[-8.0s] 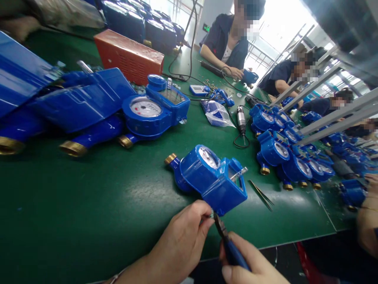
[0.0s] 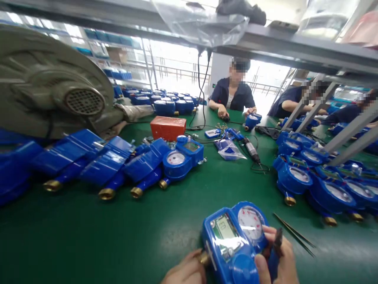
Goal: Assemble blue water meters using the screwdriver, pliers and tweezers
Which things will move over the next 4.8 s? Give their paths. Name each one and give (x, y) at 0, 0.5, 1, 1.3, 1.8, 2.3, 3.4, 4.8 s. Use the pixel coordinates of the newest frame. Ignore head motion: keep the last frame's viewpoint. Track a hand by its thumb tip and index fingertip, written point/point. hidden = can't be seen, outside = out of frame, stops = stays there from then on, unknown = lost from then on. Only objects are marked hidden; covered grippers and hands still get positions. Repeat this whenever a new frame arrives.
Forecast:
blue water meter with LCD and dial: (235, 243) (236, 241) (236, 240) (239, 240) (230, 223) (224, 219) (227, 227) (239, 215)
blue-handled cutting pliers: (276, 254) (278, 256) (280, 257) (288, 251) (271, 218) (273, 231) stops
brass-colored tweezers: (294, 234) (294, 234) (294, 234) (294, 234) (294, 234) (292, 210) (299, 277) outside

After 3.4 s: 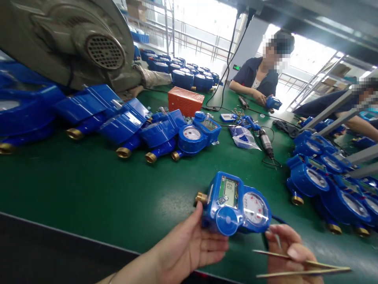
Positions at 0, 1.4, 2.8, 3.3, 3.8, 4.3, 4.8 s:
blue water meter with LCD and dial: (235, 207) (248, 199) (242, 202) (245, 204) (247, 207) (249, 200) (249, 200)
brass-colored tweezers: (304, 267) (255, 268) (237, 248) (238, 254) (240, 260) (259, 276) (258, 273)
left hand: (202, 203)/(226, 229) (228, 210)/(244, 217) (223, 213)/(235, 214) unknown
right hand: (289, 258)/(289, 261) (241, 244)/(243, 240) (224, 238)/(228, 229) unknown

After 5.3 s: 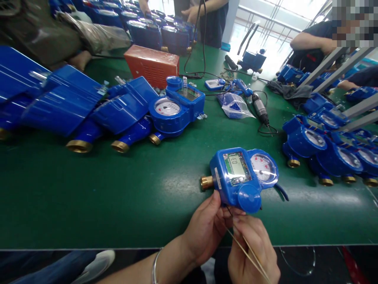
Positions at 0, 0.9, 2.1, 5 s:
brass-colored tweezers: (248, 251) (259, 241) (267, 238) (310, 278)
left hand: (219, 191)/(237, 200) (220, 192)/(239, 196) (217, 191)/(239, 203) (200, 197)/(211, 199)
right hand: (237, 230)/(233, 225) (239, 224)/(233, 218) (246, 226)/(242, 224) (285, 252)/(273, 237)

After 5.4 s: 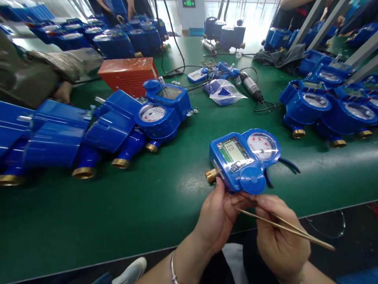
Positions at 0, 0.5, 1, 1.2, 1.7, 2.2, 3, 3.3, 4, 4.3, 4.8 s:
brass-colored tweezers: (286, 227) (279, 222) (275, 237) (274, 237) (268, 241) (273, 206) (281, 213) (275, 219) (325, 171) (309, 164) (297, 161)
left hand: (222, 179)/(246, 183) (221, 177)/(245, 181) (219, 177)/(238, 183) (220, 177)/(238, 187) (220, 178)/(241, 183) (223, 180)/(243, 189) (221, 177)/(245, 185) (223, 179)/(242, 184) (217, 182)/(225, 177) (248, 192)/(257, 188) (252, 185)/(257, 182)
right hand: (258, 212)/(257, 206) (255, 209)/(252, 206) (250, 214)/(247, 206) (250, 215)/(247, 206) (246, 219)/(242, 206) (256, 203)/(250, 204) (261, 205)/(254, 200) (260, 212)/(252, 209) (297, 169)/(288, 169) (285, 167)/(275, 168) (279, 169)/(270, 171)

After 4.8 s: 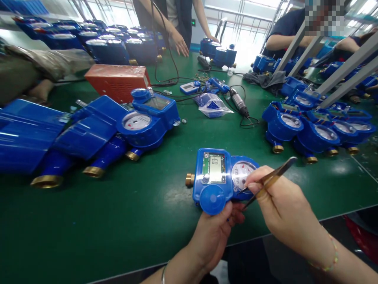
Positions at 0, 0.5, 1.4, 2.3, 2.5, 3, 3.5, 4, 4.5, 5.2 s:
blue water meter with LCD and dial: (222, 178) (220, 179) (222, 177) (222, 177) (222, 177) (222, 177) (194, 179) (207, 173) (206, 173) (195, 181)
brass-colored tweezers: (269, 181) (251, 170) (264, 169) (256, 178) (257, 168) (304, 152) (244, 223) (233, 216) (275, 166) (267, 213)
left hand: (231, 202)/(237, 199) (235, 199)/(245, 209) (237, 202)/(248, 203) (239, 206)/(254, 218) (240, 204)/(259, 211) (234, 207)/(241, 214) (176, 175)/(179, 176) (195, 150)/(188, 157) unknown
right hand: (254, 188)/(247, 189) (241, 177)/(242, 189) (249, 177)/(246, 182) (245, 184)/(240, 189) (245, 178)/(242, 186) (288, 150)/(280, 156) (242, 218)/(231, 226) (230, 215)/(220, 221) (270, 161)/(261, 164) (252, 212)/(244, 213)

